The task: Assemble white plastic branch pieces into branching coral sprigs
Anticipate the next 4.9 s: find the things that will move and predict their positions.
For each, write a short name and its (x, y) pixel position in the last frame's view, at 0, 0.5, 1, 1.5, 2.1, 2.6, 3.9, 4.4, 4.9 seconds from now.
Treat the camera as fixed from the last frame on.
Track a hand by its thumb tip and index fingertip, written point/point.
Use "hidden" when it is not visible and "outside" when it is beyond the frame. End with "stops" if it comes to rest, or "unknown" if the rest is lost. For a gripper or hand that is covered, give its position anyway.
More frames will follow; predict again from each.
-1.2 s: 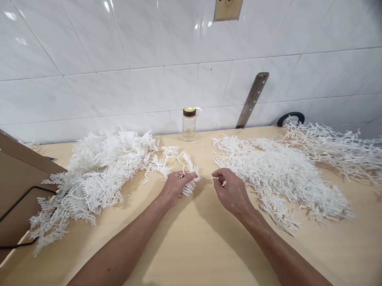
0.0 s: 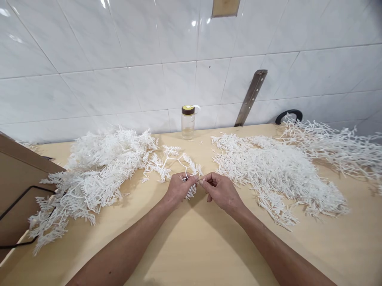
left hand: (200, 175)/(196, 184) (199, 174)/(193, 183) (192, 170)/(189, 178) (192, 168)/(189, 176) (195, 169)/(194, 176) (201, 175)/(194, 178) (203, 181)/(196, 185) (202, 180)/(196, 184) (202, 179)/(193, 185)
right hand: (200, 181)/(202, 185) (200, 182)/(201, 187) (194, 191)/(193, 198) (206, 176)/(205, 183) (210, 173)/(210, 176) (197, 182)/(198, 185) (202, 180)/(202, 183) stops

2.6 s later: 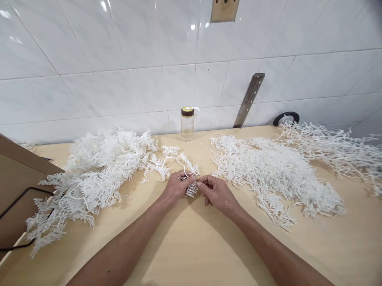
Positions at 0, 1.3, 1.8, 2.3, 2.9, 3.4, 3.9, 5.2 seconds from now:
left hand: (201, 176)/(194, 179) (203, 182)/(196, 186) stops
right hand: (197, 183)/(198, 186) (201, 181)/(202, 184) (201, 181)/(202, 186) (203, 181)/(202, 185) (218, 175)/(217, 177) (200, 181)/(198, 182) (202, 181)/(204, 186) (203, 182)/(202, 186)

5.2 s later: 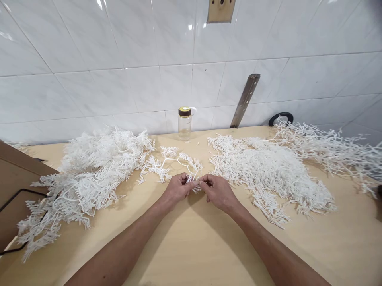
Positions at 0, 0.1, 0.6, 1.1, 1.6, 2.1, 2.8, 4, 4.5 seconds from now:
left hand: (201, 181)/(191, 186) (202, 182)/(192, 186) (201, 184)/(194, 189) (199, 179)/(191, 187) (192, 171)/(185, 180) (197, 175)/(189, 185) (193, 171)/(186, 181) (194, 172)/(188, 181) (187, 166)/(183, 176)
right hand: (200, 182)/(199, 186) (200, 182)/(200, 185) (201, 182)/(201, 188) (197, 185)/(199, 191) (205, 179)/(205, 182) (196, 182)/(195, 186) (206, 178)/(203, 176) (193, 182)/(191, 186) (189, 189)/(186, 193)

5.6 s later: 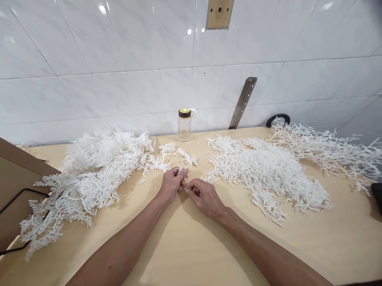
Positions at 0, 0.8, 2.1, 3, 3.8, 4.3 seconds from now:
left hand: (190, 168)/(185, 176) (191, 170)/(187, 178) (198, 176)/(197, 181) (197, 175)/(194, 177) (199, 182)/(198, 174) (196, 174)/(195, 175)
right hand: (189, 190)/(187, 192) (232, 168)/(228, 163) (200, 166)/(199, 170) (206, 164)/(206, 170) (197, 175)/(199, 180) (197, 179)/(199, 182)

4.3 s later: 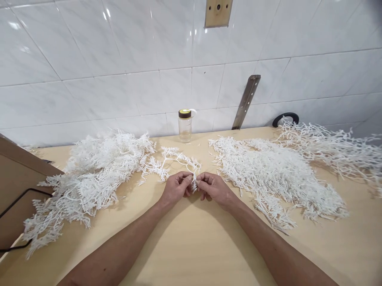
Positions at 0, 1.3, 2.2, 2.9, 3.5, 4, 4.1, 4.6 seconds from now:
left hand: (194, 176)/(195, 178) (194, 175)/(188, 176) (194, 181)/(190, 180) (194, 179)/(188, 187) (199, 182)/(190, 189) (195, 181)/(193, 185) (194, 181)/(194, 184) (195, 180)/(190, 187)
right hand: (196, 181)/(198, 185) (194, 180)/(196, 183) (197, 175)/(196, 178) (198, 180)/(195, 182) (203, 178)/(199, 181) (199, 178)/(199, 182) (197, 181)/(196, 184) (216, 171)/(213, 171)

